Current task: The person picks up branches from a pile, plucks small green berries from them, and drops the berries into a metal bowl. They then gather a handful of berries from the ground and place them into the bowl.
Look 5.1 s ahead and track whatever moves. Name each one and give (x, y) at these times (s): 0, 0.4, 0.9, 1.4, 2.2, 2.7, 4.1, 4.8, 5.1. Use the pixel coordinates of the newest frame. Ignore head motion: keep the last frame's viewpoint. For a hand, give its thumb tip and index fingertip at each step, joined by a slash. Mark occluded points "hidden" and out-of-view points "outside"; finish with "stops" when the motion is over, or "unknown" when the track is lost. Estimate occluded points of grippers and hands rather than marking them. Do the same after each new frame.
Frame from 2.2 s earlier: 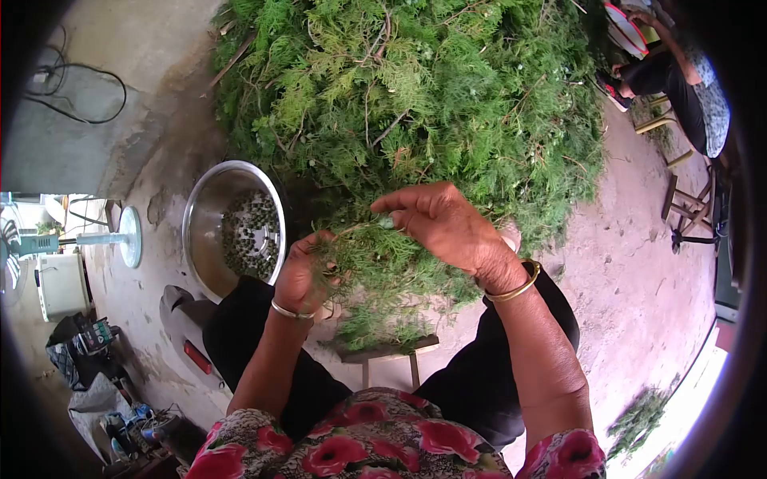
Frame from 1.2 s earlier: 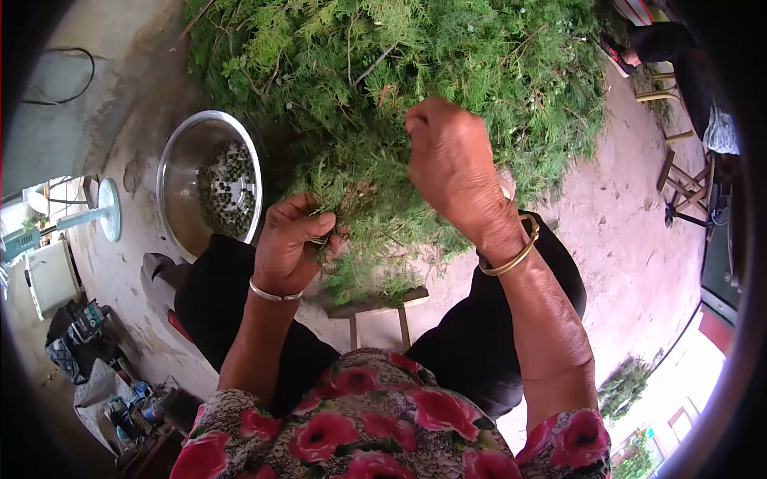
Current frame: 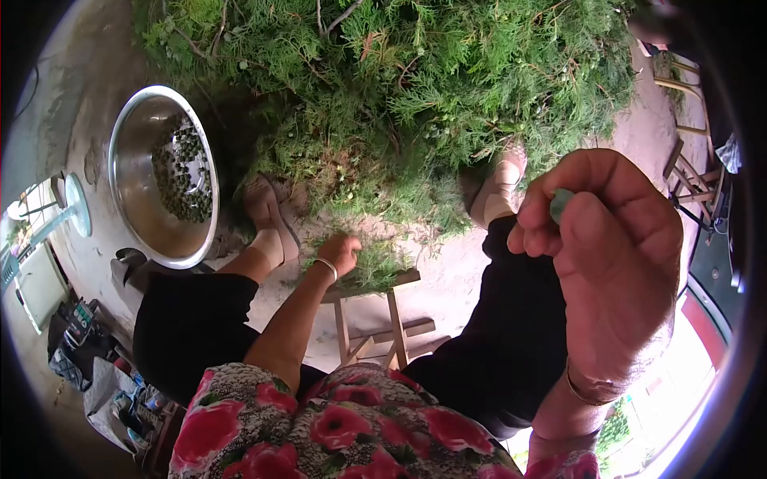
single green berry: (561, 206) (556, 211) (539, 191) (501, 197) (503, 191) (538, 190) (534, 181) (510, 170) (513, 172)
left hand: (350, 264)/(360, 241) (327, 258)/(331, 246) (350, 193)/(340, 186) (318, 193)/(315, 193) (345, 180)/(341, 179) (345, 170)/(341, 168) (349, 191)/(344, 190) (340, 195)/(333, 199) (324, 194)/(325, 196)
right hand: (574, 181)/(544, 179) (579, 189)/(541, 189) (562, 184)/(526, 178) (521, 211)/(500, 180) (525, 207)/(507, 184) (541, 169)/(525, 182) (569, 192)/(535, 172) (546, 176)/(517, 161) (552, 183)/(520, 164)

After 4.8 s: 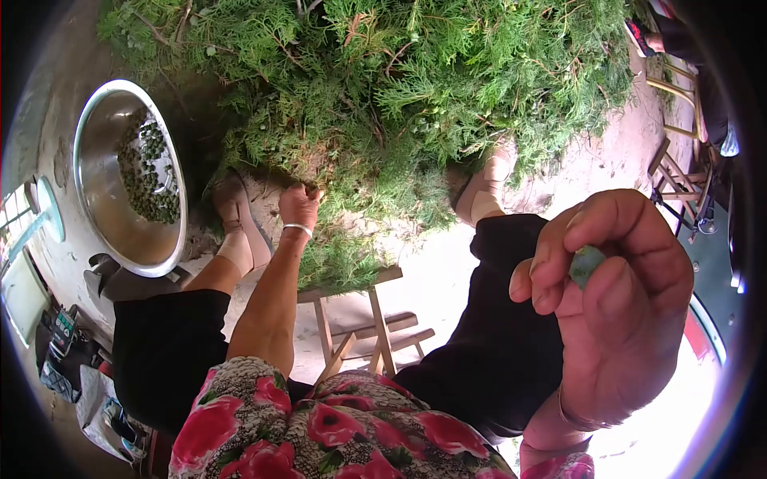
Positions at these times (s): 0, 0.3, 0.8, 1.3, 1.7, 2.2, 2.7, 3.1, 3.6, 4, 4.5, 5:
single green berry: (586, 265) (591, 272) (595, 268) (588, 290) (590, 270) (570, 279) (399, 315) hidden hidden hidden hidden hidden
handful of green berries: hidden hidden hidden (319, 229) (319, 230) (319, 230) (373, 246) (397, 335) (408, 422) (395, 417) (403, 447) (414, 454)
left hand: (317, 191)/(310, 196) (300, 192)/(301, 194) (366, 188)/(361, 183) (326, 215)/(323, 218) (352, 178)/(341, 179) (328, 209)/(328, 209) (323, 194)/(395, 203) (348, 296)/(430, 259) (357, 393)/(452, 383) (378, 421)/(447, 405) (449, 435)/(448, 420) (459, 444)/(458, 432)
right hand: (643, 318)/(580, 233) (649, 333)/(585, 241) (634, 277)/(584, 236) (632, 310)/(581, 249) (631, 284)/(584, 237) (595, 282)/(561, 246) (410, 325)/(422, 305) (460, 320)/(478, 301) (483, 398)/(493, 407) (422, 373)/(427, 361) (497, 339)/(462, 327) (518, 340)/(481, 317)

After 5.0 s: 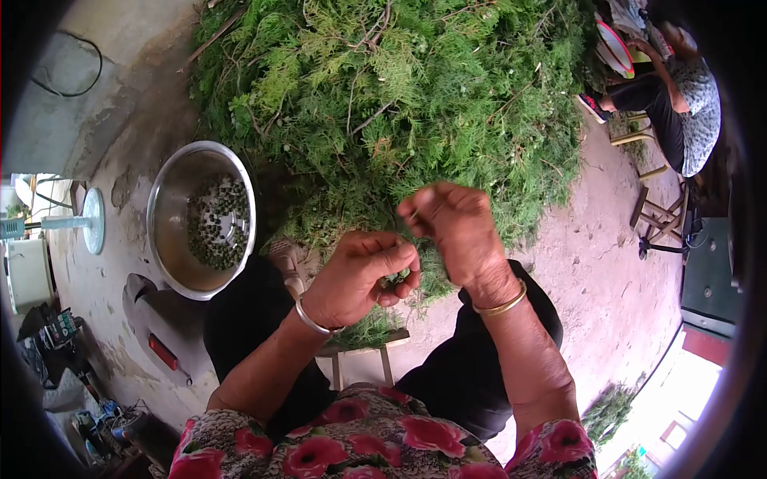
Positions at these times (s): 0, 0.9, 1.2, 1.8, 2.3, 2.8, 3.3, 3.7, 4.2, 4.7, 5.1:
handful of green berries: (394, 277) (362, 256) (217, 241) hidden hidden hidden hidden hidden hidden hidden hidden
cypress branch with long bare stem: hidden hidden hidden hidden hidden (349, 131) (390, 168) (425, 173) (421, 192) (422, 190) (436, 181)
left hand: (409, 248)/(415, 266) (373, 231)/(380, 247) (223, 232)/(221, 218) (297, 235)/(286, 220) (325, 219)/(322, 220) (320, 173)/(338, 168) (370, 195)/(389, 194) (362, 173)/(369, 163) (409, 236)/(405, 190) (325, 246)/(304, 223) (315, 220)/(299, 200)
right hand: (415, 198)/(408, 202) (413, 212)/(408, 216) (374, 355)/(365, 322) (372, 312)/(384, 283) (379, 288)/(387, 264) (396, 198)/(406, 197) (429, 139)/(404, 135) (492, 130)/(476, 135) (388, 190)/(392, 196) (419, 169)/(410, 176) (426, 178)/(420, 184)

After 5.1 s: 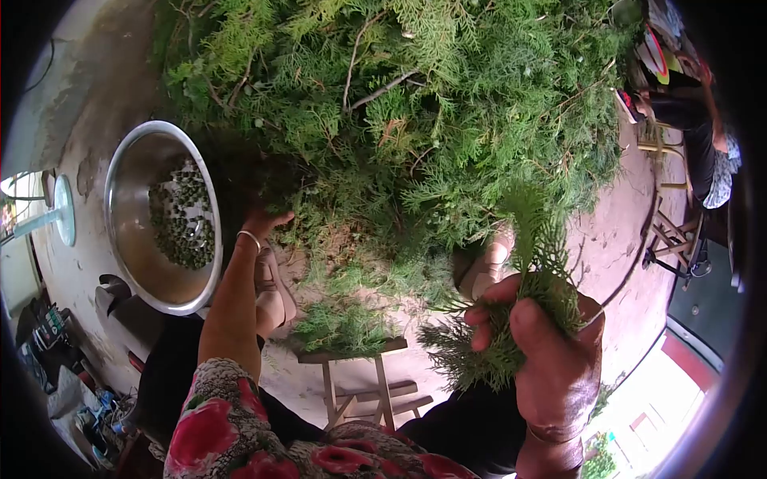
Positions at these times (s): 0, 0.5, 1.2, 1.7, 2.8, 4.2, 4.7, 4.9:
cypress branch with long bare stem: (527, 305) (539, 309) (491, 356) (426, 357) (489, 329) (467, 331) (461, 348) (459, 334)
cypress sprig with berries: (273, 192) (316, 214) (298, 363) (341, 371) (397, 352) hidden hidden hidden
few green berries: hidden hidden hidden hidden hidden (407, 367) (324, 374) (325, 395)
left hand: (298, 220)/(278, 190) (336, 237)/(331, 227) (288, 371)/(328, 335) (345, 363)/(367, 338) (383, 382)/(395, 344) (423, 379)/(416, 352) (360, 340)/(372, 297) (378, 363)/(396, 322)
right hand: (513, 301)/(493, 290) (528, 299)/(504, 293) (427, 420)/(425, 368) (382, 432)/(413, 325) (444, 340)/(429, 300) (426, 314)/(423, 319) (397, 376)/(407, 326) (402, 359)/(410, 322)

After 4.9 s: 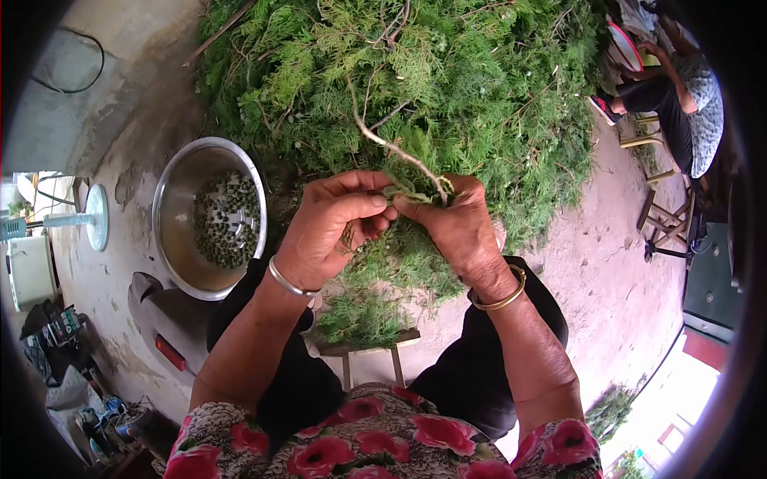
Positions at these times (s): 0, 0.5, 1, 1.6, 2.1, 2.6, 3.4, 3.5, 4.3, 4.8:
cypress branch with long bare stem: (423, 195) (422, 200) (425, 192) (442, 196) (489, 196) (505, 214) (495, 210) (493, 209) (502, 218) (522, 248)
few green berries: (354, 231) (343, 228) (321, 213) (235, 240) hidden hidden hidden hidden hidden hidden
left hand: (381, 197)/(389, 182) (365, 188)/(370, 190) (327, 174)/(333, 180) (232, 235)/(235, 230) (350, 265)/(347, 259) (349, 252)/(346, 251) (351, 202)/(341, 197) (345, 205)/(339, 202) (356, 252)/(353, 254) (390, 253)/(389, 246)
right hand: (394, 206)/(398, 194) (397, 217)/(397, 198) (396, 208)/(396, 192) (426, 202)/(428, 205) (485, 189)/(485, 184) (512, 211)/(515, 200) (493, 209)/(504, 197) (490, 210)/(501, 199) (506, 218)/(516, 203) (538, 254)/(539, 243)

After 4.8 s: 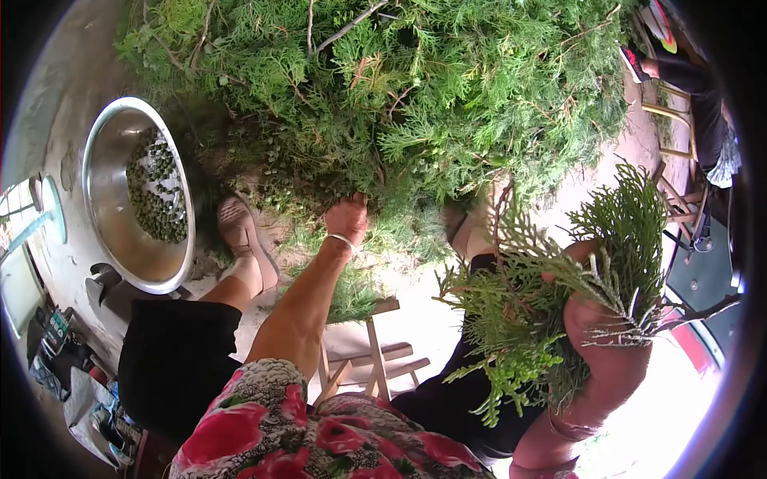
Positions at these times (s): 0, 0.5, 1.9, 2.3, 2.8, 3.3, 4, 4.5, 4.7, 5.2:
cypress branch with long bare stem: (563, 293) (552, 299) (484, 442) (547, 310) (661, 261) (455, 307) (518, 399) (505, 362) (570, 331) (618, 324)
handful of green berries: (315, 218) (321, 205) outside outside (301, 397) (332, 423) (300, 414) (281, 366) (265, 379) (355, 376)
left hand: (361, 211)/(358, 202) (331, 208)/(332, 206) (304, 474)/(356, 478) outside (276, 319)/(357, 368) (377, 403)/(429, 380) (162, 310)/(367, 378) (142, 242)/(352, 303) (164, 296)/(332, 329) (411, 357)/(423, 340)
right hand: (584, 312)/(591, 299) (554, 313)/(577, 299) outside/(364, 404) (565, 280)/(558, 247) (672, 225)/(673, 179) (415, 324)/(437, 293) (440, 415)/(430, 375) (409, 378)/(396, 367) (577, 270)/(548, 247) (719, 258)/(707, 207)

